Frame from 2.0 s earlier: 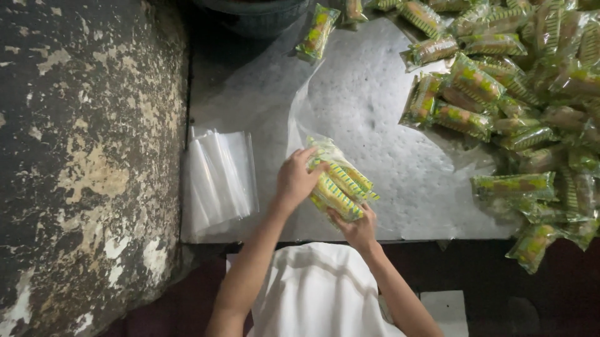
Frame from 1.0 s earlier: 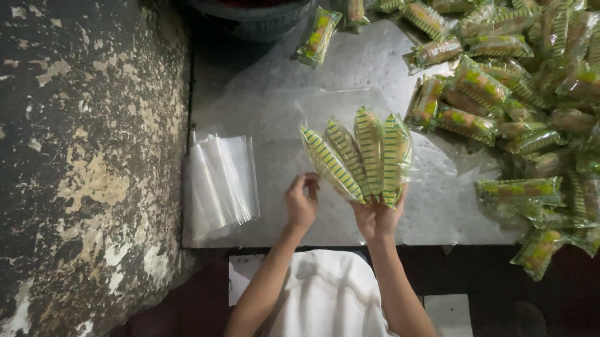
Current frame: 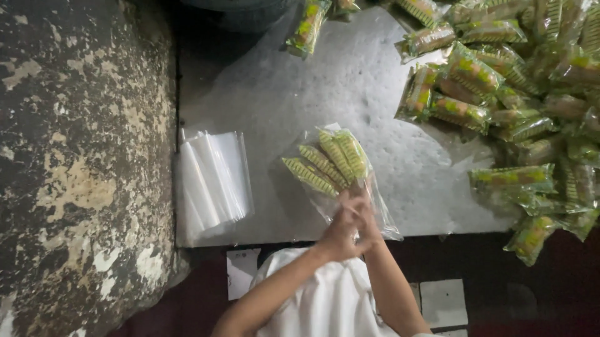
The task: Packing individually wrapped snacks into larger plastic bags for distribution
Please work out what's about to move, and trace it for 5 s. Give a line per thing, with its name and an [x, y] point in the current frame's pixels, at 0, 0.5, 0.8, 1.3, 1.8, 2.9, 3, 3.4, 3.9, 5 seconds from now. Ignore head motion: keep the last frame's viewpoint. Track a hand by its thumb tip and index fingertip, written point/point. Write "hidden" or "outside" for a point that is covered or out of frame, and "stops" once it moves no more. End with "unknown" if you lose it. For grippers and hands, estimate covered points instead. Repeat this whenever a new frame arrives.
clear plastic bag: [339, 178] [342, 186] [345, 188] [347, 184] [341, 179] [345, 174] [343, 172] [337, 173] [345, 175] [352, 179]
bunch of green wrapped snacks: [330, 164] [329, 167] [333, 173] [333, 167] [333, 163] [340, 160] [340, 160] [335, 158] [341, 155] [345, 168]
green wrapped snack: [512, 177] [512, 177] [512, 177] [512, 177] [512, 177] [465, 202] [444, 216] [379, 220] [357, 209] [333, 199]
left hand: [375, 236]/[369, 228] [330, 190]/[294, 187] [316, 180]/[298, 185] [319, 189]/[303, 189] [325, 199]/[295, 184] [368, 209]/[367, 212] [361, 208]/[363, 207] [344, 200]/[354, 191] [361, 176]/[349, 151] [331, 176]/[316, 153]
right hand: [371, 165]/[348, 162] [324, 188]/[329, 184] [358, 185]/[351, 184] [331, 210]/[335, 200] [328, 201]/[327, 198] [472, 207]/[478, 202] [462, 223]/[452, 213] [384, 240]/[394, 226] [362, 233]/[369, 213] [365, 207]/[368, 183]

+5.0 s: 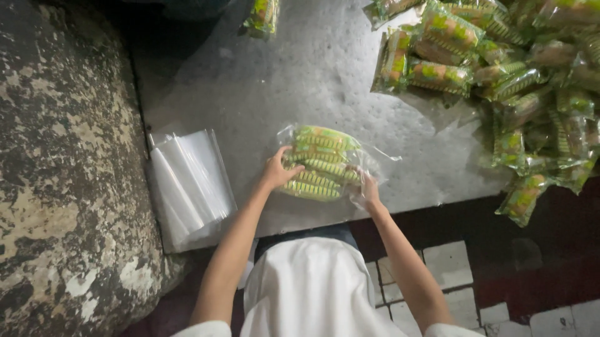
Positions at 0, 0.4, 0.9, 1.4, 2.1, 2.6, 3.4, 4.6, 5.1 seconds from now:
clear plastic bag: [330, 167] [321, 168] [313, 166] [314, 167] [303, 179] [298, 181] [305, 180] [300, 189] [297, 188]
bunch of green wrapped snacks: [321, 157] [314, 157] [300, 155] [299, 157] [289, 169] [283, 168] [285, 165] [278, 173] [275, 172]
green wrapped snack: [311, 190] [308, 190] [298, 189] [304, 192] [289, 205] [286, 206] [273, 194] [270, 209] [270, 209]
left hand: [306, 167]/[289, 145] [328, 172]/[318, 143] [325, 176]/[317, 146] [319, 158]/[313, 131] [311, 179]/[301, 152] [266, 188]/[231, 197] [285, 180]/[252, 175] [304, 162]/[296, 144] [306, 166]/[303, 148]
right hand: [348, 193]/[348, 168] [338, 181]/[339, 166] [326, 180]/[321, 157] [325, 153]/[333, 160] [311, 188]/[311, 186] [319, 199]/[316, 189] [322, 195]/[324, 186] [309, 175]/[313, 174] [307, 176]/[314, 170]

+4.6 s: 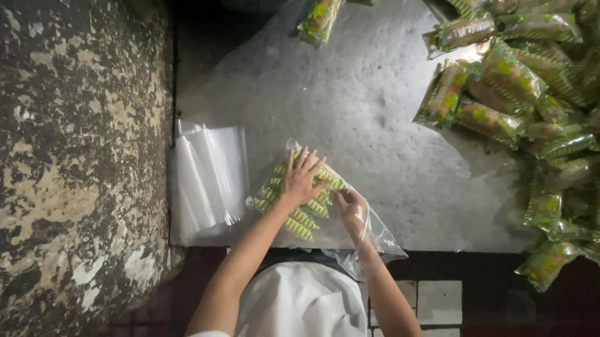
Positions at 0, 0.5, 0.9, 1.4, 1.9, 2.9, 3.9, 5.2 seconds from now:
clear plastic bag: [321, 206] [319, 205] [316, 199] [318, 193] [318, 186] [326, 184] stops
bunch of green wrapped snacks: [302, 185] [300, 184] [302, 180] [302, 174] [308, 162] [304, 152] stops
green wrapped snack: [286, 220] [287, 221] [284, 211] [281, 200] [280, 184] [275, 177] stops
bunch of green wrapped snacks: hidden hidden hidden hidden hidden hidden [408, 161] [432, 186]
left hand: [332, 181]/[326, 159] [334, 185]/[335, 167] [316, 195]/[310, 171] [282, 184]/[250, 188] [311, 196]/[273, 196] [344, 185]/[332, 161] [412, 173]/[371, 148] [383, 160]/[358, 130]
right hand: [332, 192]/[335, 191] [330, 193]/[338, 188] [312, 208]/[317, 203] [313, 219]/[318, 208] [304, 208]/[307, 202] [420, 230]/[413, 217] [404, 163]/[423, 141] [507, 209]/[489, 187]

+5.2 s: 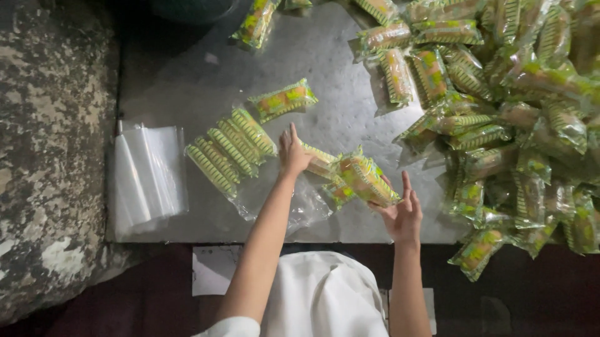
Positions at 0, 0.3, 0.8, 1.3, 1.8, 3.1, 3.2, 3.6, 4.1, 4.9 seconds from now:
clear plastic bag: [256, 173] [256, 173] [256, 173] [256, 173] [256, 173] [256, 173] [256, 173] [243, 166] [227, 144] [240, 138]
bunch of green wrapped snacks: [237, 147] [237, 147] [237, 147] [237, 147] [237, 147] [237, 147] [237, 147] [230, 134] [182, 104] [21, 141]
green wrapped snack: [210, 171] [210, 171] [210, 171] [210, 171] [210, 171] [210, 171] [210, 171] [197, 146] [144, 109] outside
bunch of green wrapped snacks: [356, 176] [356, 177] [325, 190] [346, 176] [338, 170] [324, 190] [314, 196] [331, 181] [329, 213] [287, 200]
green wrapped snack: [283, 100] [283, 100] [283, 100] [288, 97] [329, 160] [323, 200] [310, 202] [345, 177] [347, 212] [297, 200]
left hand: [317, 155]/[292, 127] [310, 171]/[301, 163] [300, 201]/[297, 192] [284, 123]/[279, 95] [299, 155]/[322, 150] [280, 208]/[304, 184] [271, 204]/[280, 171] [236, 174]/[223, 156] [237, 218]/[200, 193] [221, 180]/[218, 174]
right hand: [414, 192]/[405, 175] [421, 193]/[393, 178] [373, 175]/[351, 173] [378, 184]/[386, 168] [344, 209]/[354, 156] [338, 206]/[343, 204] [330, 198]/[332, 207] [370, 193]/[351, 192] [361, 242]/[358, 224] [310, 225]/[302, 215]

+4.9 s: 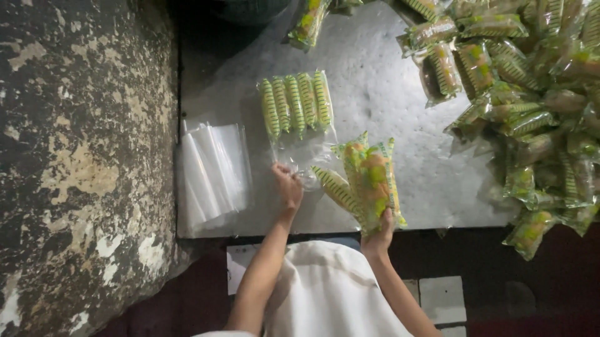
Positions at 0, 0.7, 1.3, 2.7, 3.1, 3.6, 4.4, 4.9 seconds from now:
clear plastic bag: [300, 131] [295, 137] [297, 135] [296, 138] [298, 143] [295, 146] [280, 158] [311, 141]
green wrapped snack: [269, 109] [269, 109] [269, 109] [269, 109] [269, 109] [269, 109] [269, 109] [279, 123]
bunch of green wrapped snacks: [366, 185] [352, 201] [349, 171] [330, 191] [318, 188] [322, 196] [292, 199] [323, 165]
green wrapped snack: [380, 184] [365, 201] [360, 168] [330, 198] [317, 194] [314, 204] hidden hidden
left hand: [285, 173]/[280, 167] [281, 182]/[279, 166] [281, 189]/[285, 176] [281, 188]/[283, 173] [304, 201]/[295, 196] [298, 190]/[292, 172] [327, 183]/[323, 175] [348, 199]/[347, 191]
right hand: [393, 207]/[381, 199] [384, 224]/[372, 215] [365, 193]/[358, 185] [343, 204]/[344, 210] [322, 204]/[326, 210] [312, 221]/[320, 207] [289, 241]/[290, 225] [314, 211]/[312, 201]

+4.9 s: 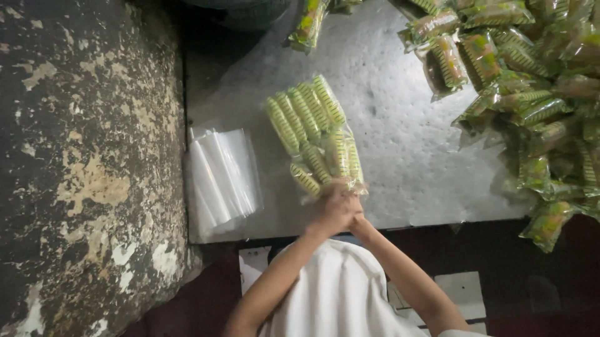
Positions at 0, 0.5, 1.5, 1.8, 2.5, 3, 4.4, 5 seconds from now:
clear plastic bag: [316, 140] [320, 139] [320, 136] [320, 137] [321, 130] [315, 132] [312, 128] [313, 139]
green wrapped snack: [281, 125] [285, 111] stops
bunch of green wrapped snacks: [330, 164] [329, 161] [327, 163] [329, 159] [328, 154] [322, 158] [325, 149] [325, 149]
left hand: [357, 196]/[355, 188] [317, 207]/[318, 204] [323, 195]/[322, 184] [315, 193]/[311, 182] [326, 196]/[327, 185] [314, 203]/[317, 202] [323, 184]/[319, 178] [318, 185]/[320, 178]
right hand: [323, 210]/[320, 200] [314, 202]/[317, 192] [323, 206]/[323, 202] [345, 203]/[345, 198] [330, 198]/[336, 190] [310, 196]/[313, 195] [363, 139]/[357, 138] [296, 54]/[301, 30]

